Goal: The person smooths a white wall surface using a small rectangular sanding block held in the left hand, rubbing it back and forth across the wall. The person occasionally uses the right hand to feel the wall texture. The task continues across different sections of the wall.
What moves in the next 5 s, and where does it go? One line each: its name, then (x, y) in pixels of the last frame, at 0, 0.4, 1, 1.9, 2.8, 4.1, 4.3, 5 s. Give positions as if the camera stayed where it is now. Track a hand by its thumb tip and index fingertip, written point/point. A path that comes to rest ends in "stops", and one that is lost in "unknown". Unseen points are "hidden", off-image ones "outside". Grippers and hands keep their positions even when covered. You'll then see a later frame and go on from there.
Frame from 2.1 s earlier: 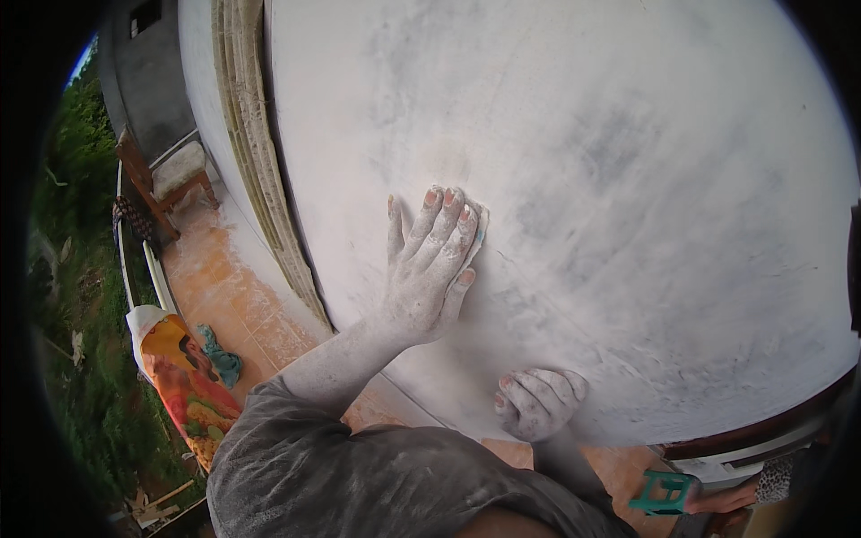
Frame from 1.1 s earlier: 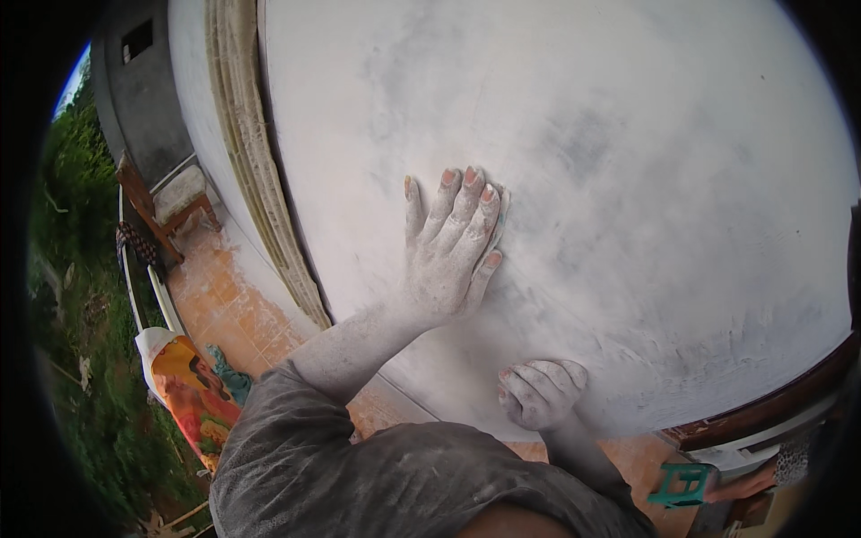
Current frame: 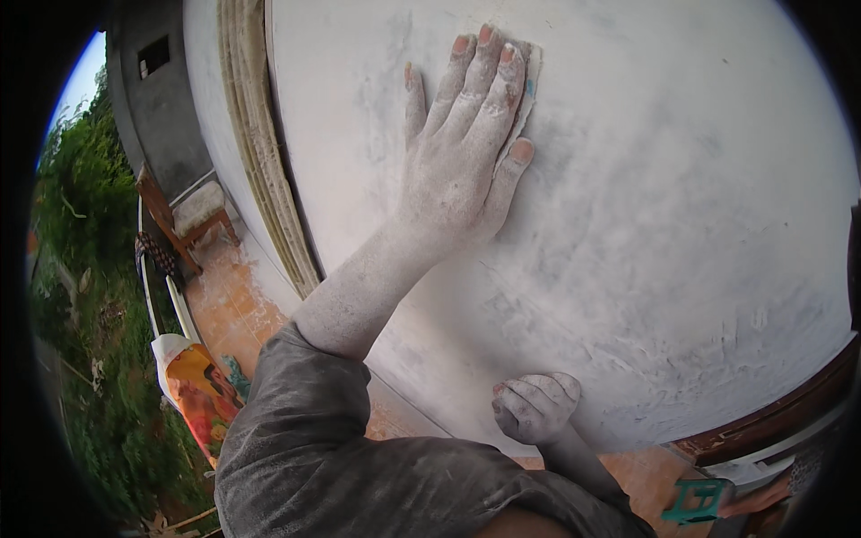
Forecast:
small rectangular sanding block: (517, 85) (498, 20) (540, 250) (523, 224) (496, 37) (474, 74) (482, 273) (427, 83)
left hand: (518, 181)/(502, 94) (515, 107)/(494, 21) (522, 229)/(534, 159) (502, 196)/(521, 129) (511, 81)/(524, 5) (481, 140)/(482, 70) (492, 252)/(509, 207) (429, 150)/(420, 101)

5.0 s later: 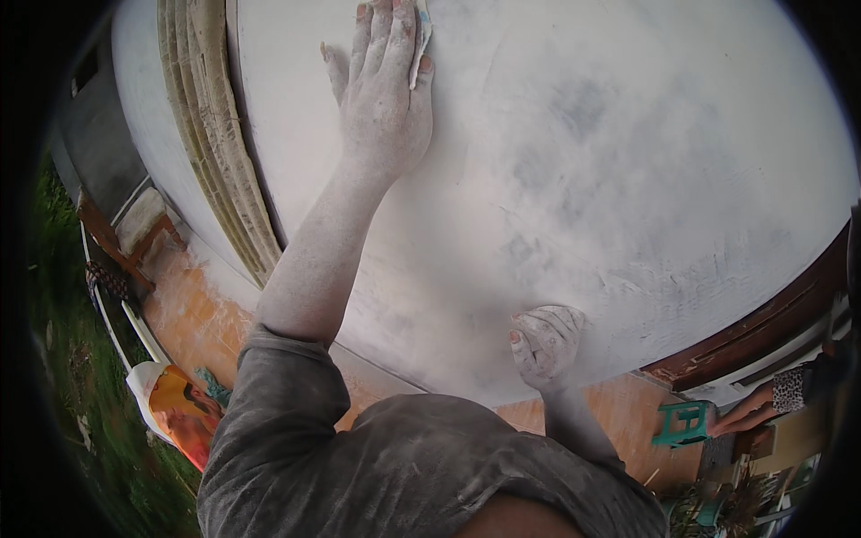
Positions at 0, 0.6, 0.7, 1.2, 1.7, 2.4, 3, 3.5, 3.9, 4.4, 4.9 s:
small rectangular sanding block: (417, 38) (336, 368) (355, 357) (406, 365) (461, 399) (393, 347) (638, 181) (642, 150) (625, 144) (586, 146) (538, 102)
left hand: (417, 104)/(411, 55) (337, 366)/(342, 368) (352, 358)/(357, 359) (401, 366)/(401, 363) (455, 402)/(455, 394) (386, 348)/(394, 335) (280, 222)/(284, 206) (310, 187)/(286, 133) (317, 187)/(286, 135) unknown
right hand: (517, 331)/(517, 324) (435, 354)/(441, 339) (414, 349)/(422, 332) (434, 390)/(440, 356) (460, 410)/(477, 381) (390, 355)/(398, 340) (614, 209)/(643, 157) (580, 177)/(627, 144) (563, 178)/(609, 146) (513, 176)/(569, 141) (488, 163)/(514, 116)

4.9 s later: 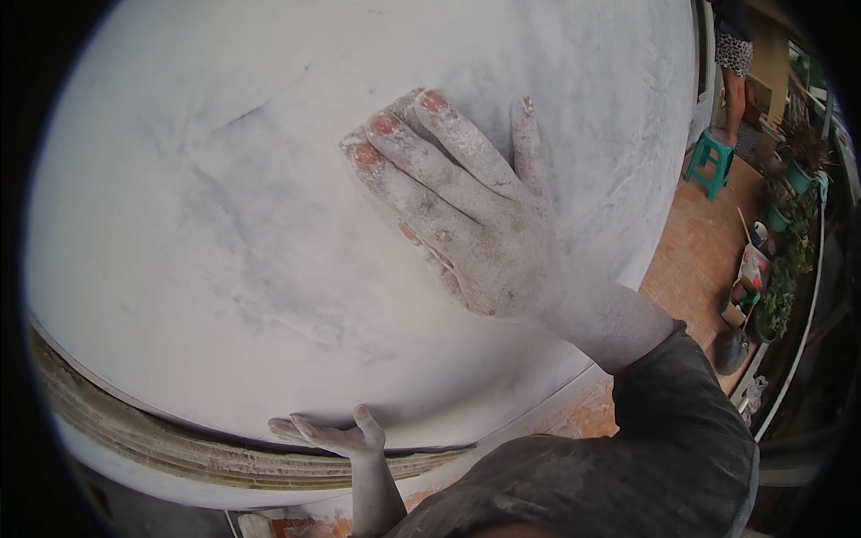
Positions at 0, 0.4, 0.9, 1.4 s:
small rectangular sanding block: (410, 164) (452, 253) (452, 260) (438, 219)
right hand: (445, 256)/(413, 200) (432, 303)/(410, 244) (448, 282)/(419, 251) (433, 269)/(409, 219)

